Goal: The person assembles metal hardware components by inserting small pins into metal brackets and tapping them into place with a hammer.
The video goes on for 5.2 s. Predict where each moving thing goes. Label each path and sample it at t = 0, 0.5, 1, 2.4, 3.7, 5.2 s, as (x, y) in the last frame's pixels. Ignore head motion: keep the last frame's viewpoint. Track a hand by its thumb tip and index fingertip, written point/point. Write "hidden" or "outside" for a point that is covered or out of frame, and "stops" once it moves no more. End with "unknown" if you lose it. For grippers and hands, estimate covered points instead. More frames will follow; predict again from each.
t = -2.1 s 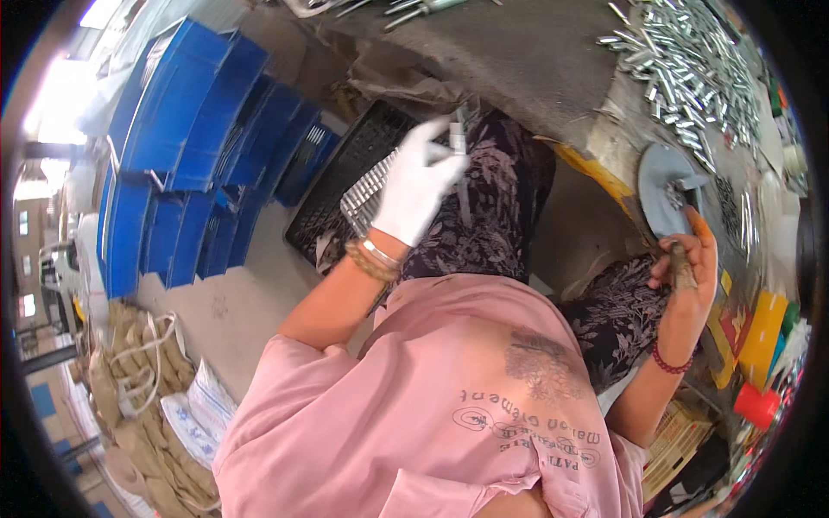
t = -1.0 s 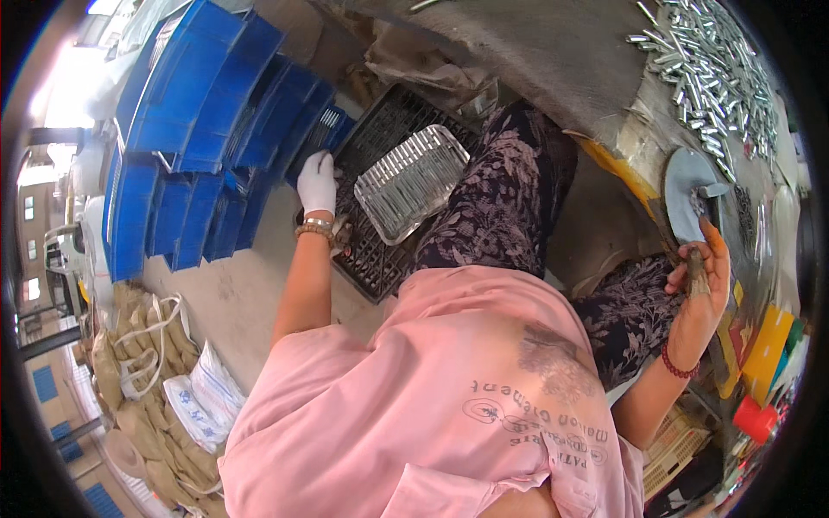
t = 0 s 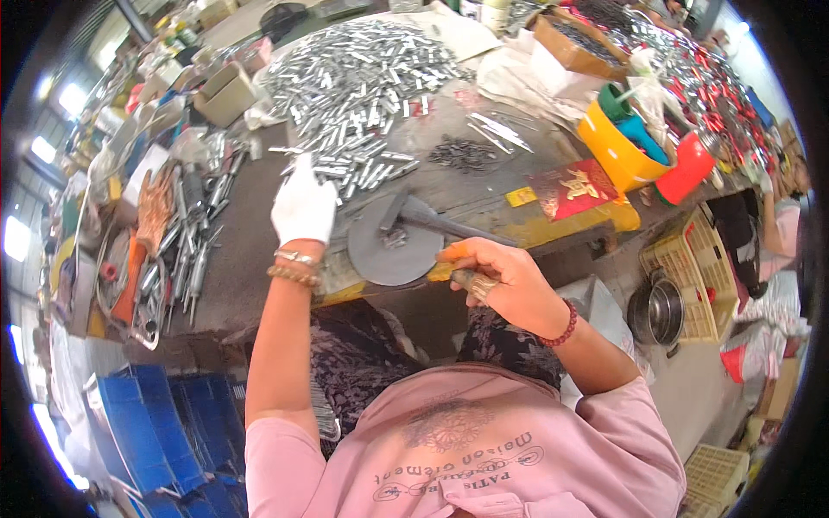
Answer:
silver slotted metal cylinder: hidden (353, 241) (372, 260) (377, 263) (385, 261) (385, 264)
thin flat metal rod: hidden hidden (450, 148) hidden (405, 256) (419, 253)
left hand: (328, 183)/(307, 161) (347, 242)/(347, 228) (366, 270)/(361, 255) (380, 272)/(377, 263) (373, 273)/(374, 258) (375, 275)/(375, 259)
right hand: (462, 285)/(442, 259) (490, 133)/(489, 127) (467, 148)/(465, 131) (452, 183)/(440, 166) (426, 256)/(423, 254) (440, 208)/(416, 194)

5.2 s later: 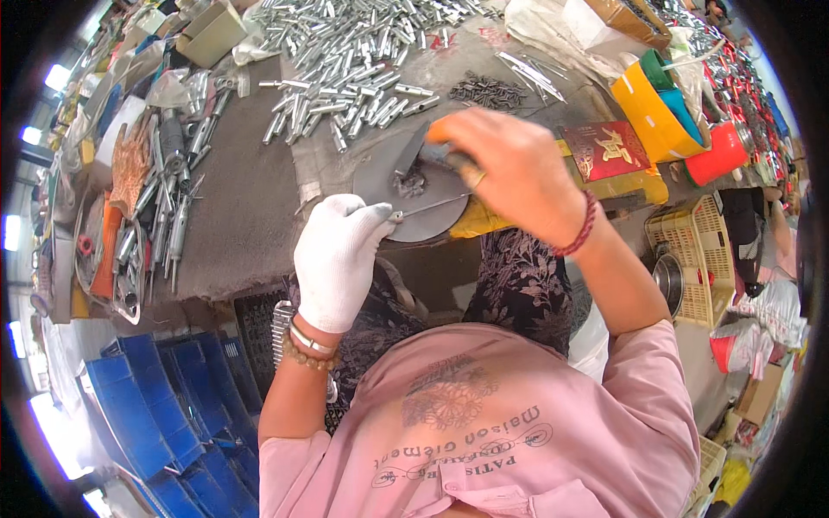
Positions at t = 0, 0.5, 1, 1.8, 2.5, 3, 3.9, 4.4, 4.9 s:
dark-handled hammer: (417, 153) (417, 153) (417, 153) (433, 199) (447, 171) stops
silver slotted metal cylinder: (392, 216) (392, 217) (392, 216) (392, 215) (392, 219) (393, 218) (277, 377) (293, 383) hidden
thin flat metal rod: (434, 205) hidden hidden (458, 194) (429, 224) (422, 255) (308, 388) (322, 389) hidden
left hand: (380, 229)/(382, 210) (384, 232)/(385, 212) (389, 227)/(386, 215) (384, 227)/(384, 208) (381, 230)/(381, 210) (383, 251)/(357, 213) (286, 376)/(270, 375) (298, 383)/(287, 383) (256, 384)/(253, 381)
right hand: (464, 153)/(438, 135) (416, 206)/(382, 172) (403, 219)/(362, 189) (487, 225)/(439, 196) (469, 241)/(455, 226) (449, 288)/(429, 268) (473, 200)/(443, 169) (479, 200)/(449, 171) (471, 210)/(448, 184)

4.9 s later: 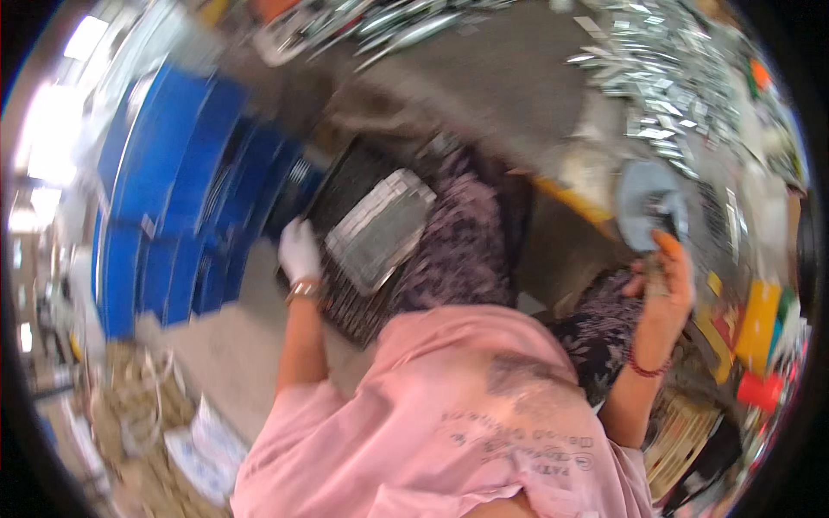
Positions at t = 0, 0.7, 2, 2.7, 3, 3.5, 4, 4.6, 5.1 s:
thin flat metal rod: hidden hidden (713, 204) (669, 216) (636, 225) (637, 226) (633, 228) (626, 224) (637, 236)
left hand: (305, 221)/(302, 217) (605, 125)/(607, 86) (614, 219)/(616, 201) (609, 211)/(615, 198) (611, 211)/(617, 201) (603, 210)/(613, 197) stops
right hand: (651, 264)/(654, 231) (615, 270)/(624, 246) (714, 232)/(719, 223) (685, 257)/(699, 242) (644, 255)/(652, 247) (646, 249)/(649, 245) (643, 249)/(645, 244) (636, 245)/(638, 239) (710, 245)/(716, 232)

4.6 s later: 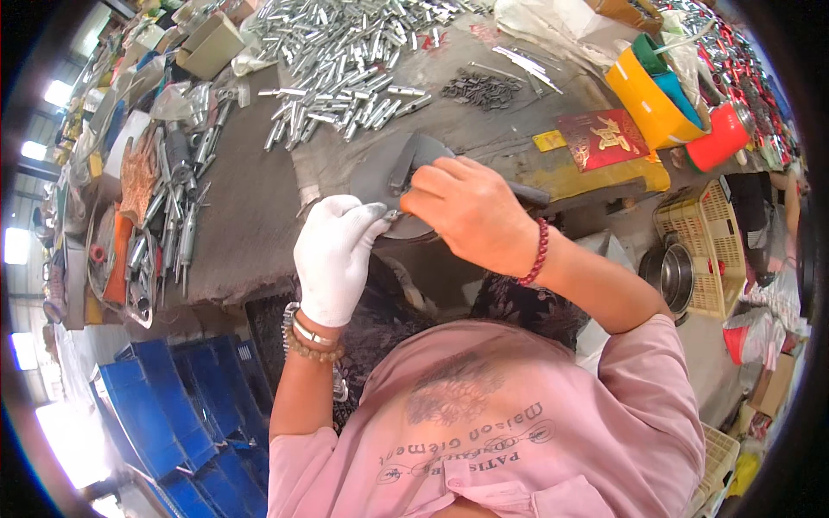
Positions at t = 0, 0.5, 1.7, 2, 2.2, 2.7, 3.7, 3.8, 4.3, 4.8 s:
dark-handled hammer: (425, 153) (425, 153) (425, 153) (425, 153) (425, 153) (445, 164) (459, 172) stops
silver slotted metal cylinder: (389, 215) (385, 219) (392, 216) (392, 214) (392, 214) (391, 214) (391, 217) (393, 221) (391, 220) (341, 261)
thin flat metal rod: (404, 212) (428, 206) hidden hidden hidden (431, 206) (423, 214) (425, 224) (422, 258) (381, 307)
left hand: (377, 227)/(376, 211) (377, 230)/(376, 214) (383, 230)/(381, 209) (383, 228)/(380, 209) (381, 227)/(376, 211) (381, 225)/(382, 207) (381, 230)/(379, 210) (381, 232)/(379, 208) (386, 252)/(363, 217) (355, 282)/(320, 251)
right hand: (428, 218)/(422, 213) (520, 117)/(511, 102) (413, 201)/(369, 172) (413, 203)/(361, 178) (390, 220)/(333, 204) (474, 186)/(450, 151) (469, 207)/(444, 192) (465, 238)/(456, 227) (437, 286)/(429, 270) (435, 278)/(412, 241)

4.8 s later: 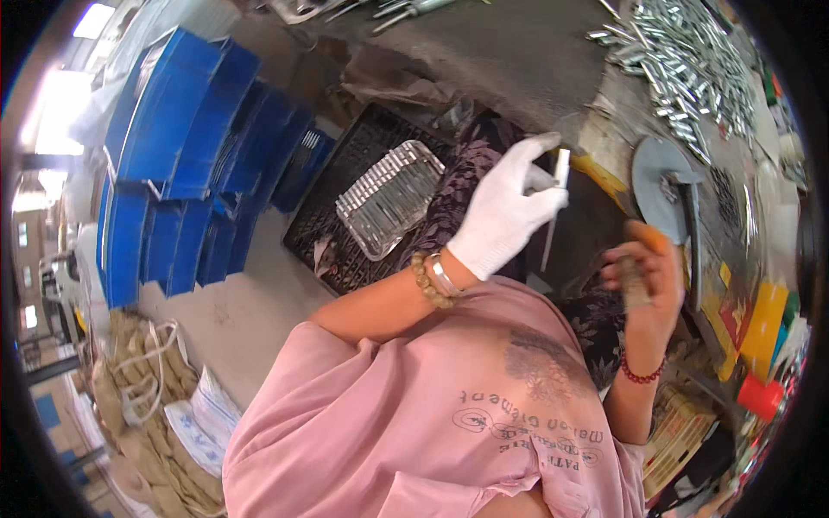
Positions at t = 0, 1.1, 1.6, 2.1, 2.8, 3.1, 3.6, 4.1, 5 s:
silver slotted metal cylinder: (562, 170) (388, 163) hidden hidden hidden hidden hidden hidden hidden
thin flat metal rod: (549, 236) (409, 190) hidden hidden hidden hidden hidden hidden hidden
silver slotted metal cylinder: hidden hidden hidden (605, 36) (594, 58) stops
silver slotted metal cylinder: hidden hidden hidden hidden hidden hidden (592, 50) (600, 45) (637, 91)
left hand: (560, 197)/(547, 142) (394, 171)/(378, 159) (387, 172)/(368, 162) (525, 23)/(527, 6) (573, 49)/(579, 40) (597, 51)/(593, 27) (579, 51)/(590, 34) (580, 43)/(580, 29) (590, 8)/(603, 4)
right hand: (616, 266)/(631, 225) (642, 217)/(693, 190) (629, 221)/(672, 194) (619, 233)/(660, 195) (616, 226)/(654, 186) (614, 224)/(650, 184) (615, 222)/(651, 182) (617, 222)/(650, 185) (616, 225)/(642, 186)

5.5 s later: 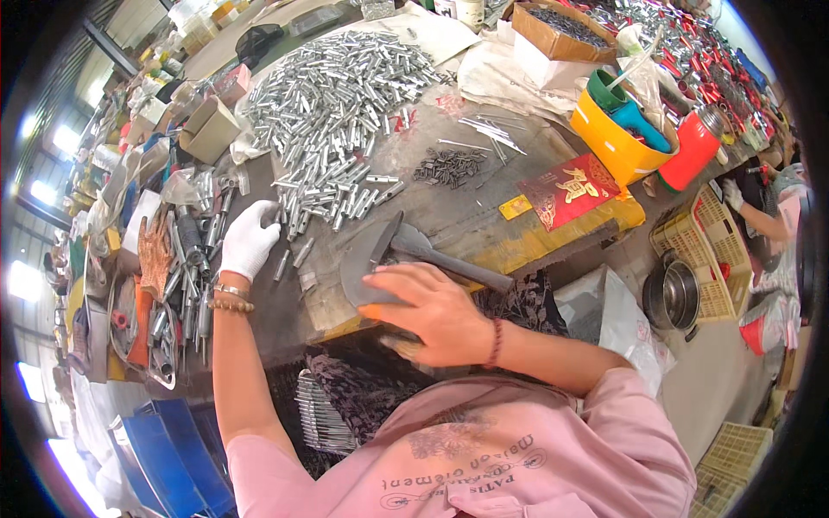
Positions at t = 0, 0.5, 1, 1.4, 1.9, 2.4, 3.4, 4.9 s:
silver slotted metal cylinder: hidden (329, 270) (370, 293) stops
thin flat metal rod: (464, 144) (434, 204) (399, 277) (395, 283) (393, 287) (401, 284) (416, 278) (413, 279)
left hand: (275, 225)/(273, 206) (335, 281)/(330, 260) (366, 305)/(360, 290) (371, 302)/(366, 288) stops
right hand: (397, 331)/(368, 307) (474, 136)/(471, 131) (432, 275)/(413, 270) (431, 284)/(417, 280) (421, 286)/(417, 282) (410, 297)/(410, 294) (474, 191)/(473, 179) (485, 184)/(479, 171)

